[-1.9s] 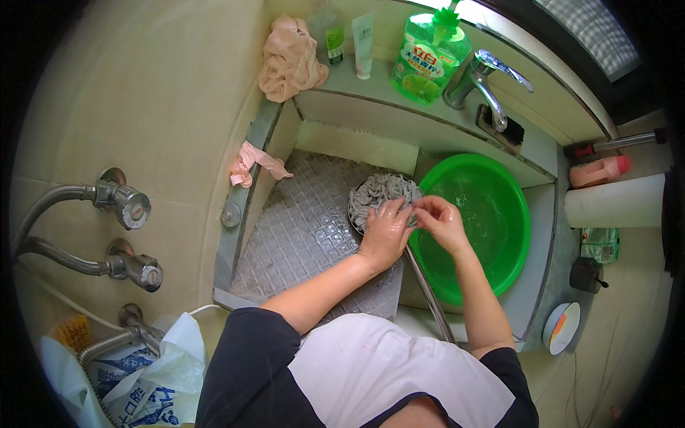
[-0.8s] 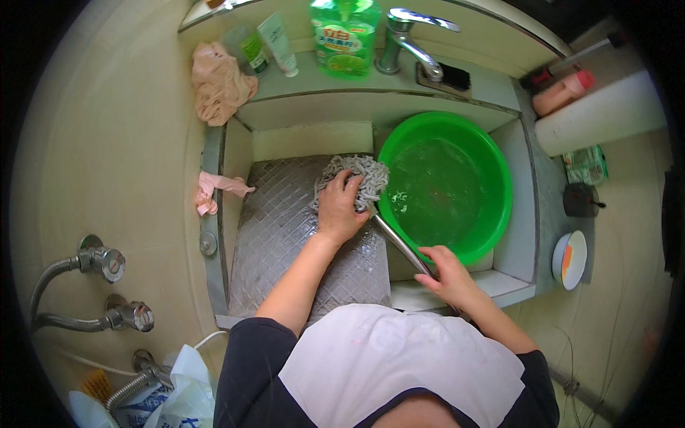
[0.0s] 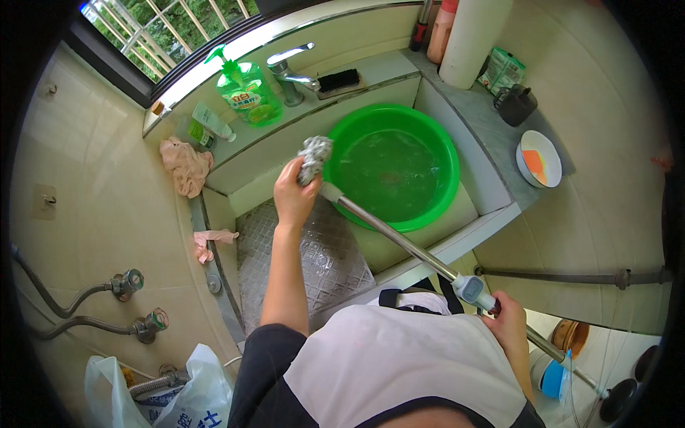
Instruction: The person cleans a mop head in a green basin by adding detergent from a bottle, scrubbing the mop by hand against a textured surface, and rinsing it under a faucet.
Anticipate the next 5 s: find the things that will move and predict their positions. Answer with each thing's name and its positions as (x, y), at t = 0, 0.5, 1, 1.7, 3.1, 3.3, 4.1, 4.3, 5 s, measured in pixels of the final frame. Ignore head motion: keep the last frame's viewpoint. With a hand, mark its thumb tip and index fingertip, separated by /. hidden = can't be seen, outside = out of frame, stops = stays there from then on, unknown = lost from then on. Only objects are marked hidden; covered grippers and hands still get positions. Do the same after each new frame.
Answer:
spin mop with grey string head and metal pole: (317, 167) (403, 164) (408, 143) (394, 158) (383, 162) (388, 171) (389, 171) (397, 170) (393, 168)
left hand: (319, 172)/(307, 158) (376, 164)/(386, 150) (408, 173)/(413, 154) (396, 185)/(402, 173) (384, 187)/(390, 173) (387, 194)/(394, 182) (392, 195)/(398, 183) (396, 191)/(401, 179) (401, 190)/(407, 176)
right hand: (478, 318)/(493, 302) (521, 306)/(533, 302) (513, 281)/(523, 272) (518, 304)/(529, 286) (508, 302)/(510, 276) (510, 300)/(512, 276) (512, 294)/(514, 271) (501, 269)/(511, 255) (454, 242)/(458, 217)

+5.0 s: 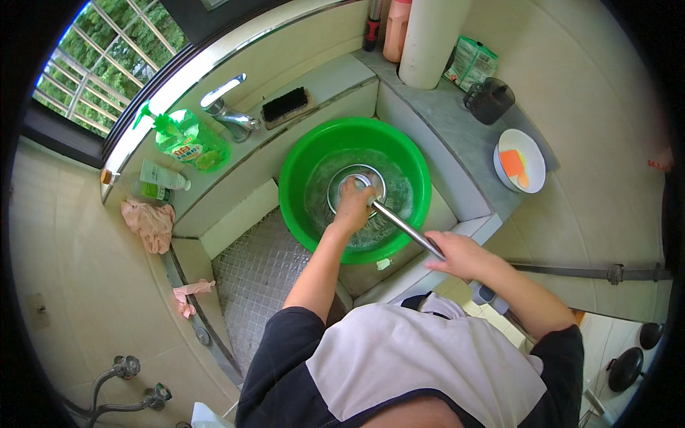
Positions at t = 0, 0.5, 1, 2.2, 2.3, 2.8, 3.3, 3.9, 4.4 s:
spin mop with grey string head and metal pole: (358, 192) (351, 185) (340, 191) (354, 172) (352, 174) (352, 190) (349, 189) (334, 198) (338, 198)
left hand: (370, 209)/(375, 194) (370, 210)/(372, 195) (310, 192)/(334, 183) (328, 211)/(353, 215) (319, 202)/(351, 193) (342, 172)/(329, 163) (301, 165)/(303, 168) (325, 210)/(305, 204) (326, 204)/(316, 206)
right hand: (430, 267)/(431, 238) (383, 222)/(390, 189) (380, 200)/(374, 195) (373, 159)/(362, 163) (374, 160)/(360, 164) (360, 184)/(350, 188) (371, 176)/(359, 182) (373, 164)/(366, 168) (355, 167)/(356, 169)

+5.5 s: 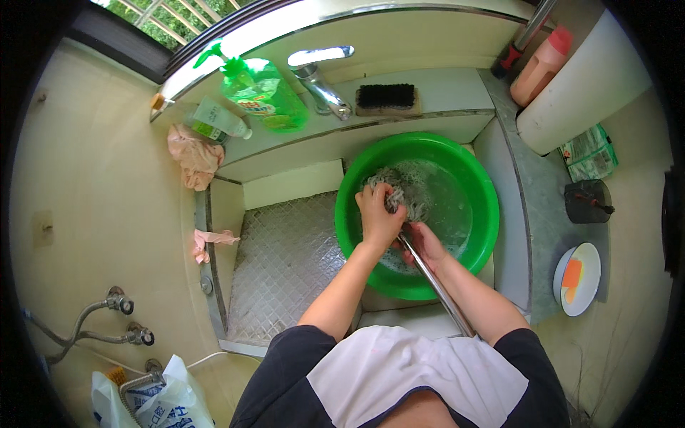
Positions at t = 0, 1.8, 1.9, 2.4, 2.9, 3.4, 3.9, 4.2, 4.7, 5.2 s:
spin mop with grey string head and metal pole: (398, 201) (375, 165) (374, 165) (361, 180) (382, 169) (356, 187) (382, 184) (393, 165) (385, 160) (391, 173)
left hand: (399, 206)/(390, 193) (385, 163)/(379, 136) (383, 164)/(374, 139) (367, 138)/(361, 127) (376, 149)/(375, 137) (348, 129)/(362, 156) (388, 148)/(390, 139) (354, 149)/(347, 146) (359, 175)/(382, 167) (387, 178)/(381, 148)
right hand: (413, 217)/(397, 225) (374, 194)/(392, 171) (372, 195)/(390, 171) (373, 202)/(387, 173) (382, 203)/(395, 185) (369, 230)/(382, 212) (391, 212)/(400, 202) (405, 197)/(410, 187) (403, 193)/(408, 189) (398, 201)/(402, 205)

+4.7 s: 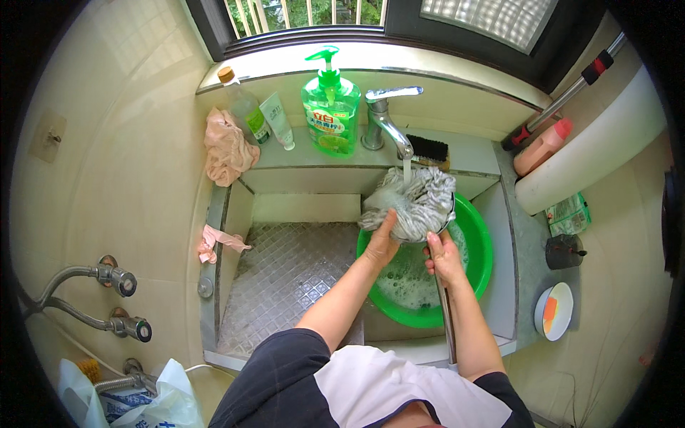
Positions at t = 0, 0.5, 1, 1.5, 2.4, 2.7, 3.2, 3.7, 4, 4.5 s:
spin mop with grey string head and metal pole: (413, 203) (418, 215) (394, 216) (394, 215) (404, 210) (403, 203) (396, 222) (411, 216) (410, 222) (409, 213)
left hand: (389, 211)/(404, 209) (416, 218)/(416, 192) (407, 205)/(401, 197) (415, 208)/(402, 202) (412, 193)/(405, 182) (346, 189)/(365, 200) (414, 207)/(411, 195) (425, 199)/(424, 185) (427, 223)/(426, 204) (401, 188)/(408, 181)
right hand: (428, 233)/(428, 231) (420, 239)/(418, 244) (401, 230)/(396, 247) (401, 232)/(398, 226) (405, 224)/(406, 227) (417, 218)/(411, 225) (403, 238)/(397, 246) (396, 237)/(412, 219) (385, 243)/(401, 227) (405, 230)/(408, 227)

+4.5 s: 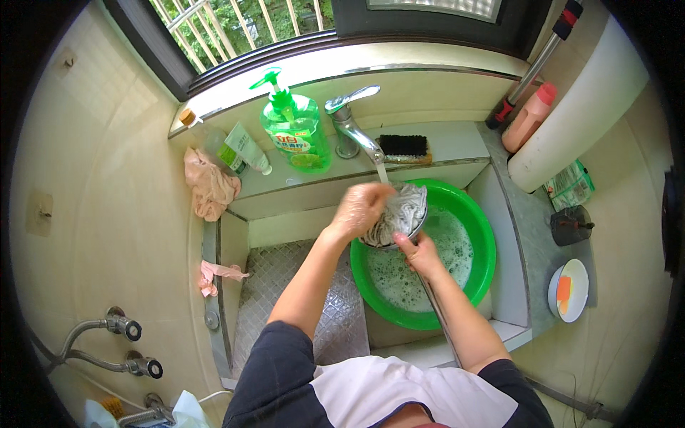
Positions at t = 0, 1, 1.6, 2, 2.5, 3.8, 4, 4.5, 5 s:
spin mop with grey string head and metal pole: (396, 215) (397, 237) (393, 274) (394, 274) (390, 278) (398, 282) (399, 284) (386, 281) (384, 285)
left hand: (382, 192)/(388, 183) (348, 239)/(379, 243) (401, 292)/(389, 262) (399, 275)/(389, 273) (336, 238)/(345, 237) (420, 269)/(411, 268) (417, 265)/(409, 265) (368, 220)/(376, 248) (426, 262)/(444, 251)
right hand: (394, 234)/(399, 229) (440, 244)/(405, 262) (411, 280)/(393, 297) (408, 282)/(397, 302) (424, 281)/(401, 299) (421, 284)/(407, 296) (418, 284)/(406, 292) (413, 293)/(404, 297) (413, 287)/(402, 306)

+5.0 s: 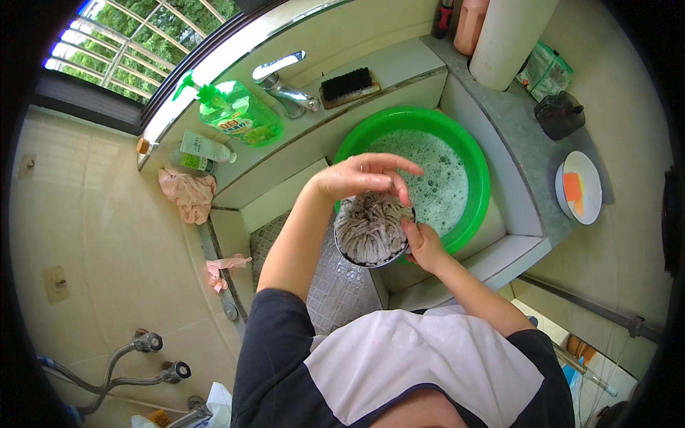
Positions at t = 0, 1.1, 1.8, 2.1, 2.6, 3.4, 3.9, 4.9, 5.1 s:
spin mop with grey string head and metal pole: (374, 227) (395, 199) (392, 189) (391, 195) (400, 192) (407, 196) stops
left hand: (390, 189)/(416, 174) (372, 178)/(370, 171) (369, 170)/(372, 160) (352, 176)/(376, 171) (373, 182)/(380, 178) (355, 172)/(391, 170) (380, 182)/(403, 181) (399, 178)/(416, 171) (395, 177)/(412, 169)
right hand: (401, 221)/(401, 243) (402, 224)/(413, 189) (398, 219)/(421, 182) (394, 234)/(420, 181) (425, 169)/(424, 166) (419, 169)/(418, 178) (418, 172)/(417, 177) (417, 183)/(425, 160) (403, 226)/(425, 158)

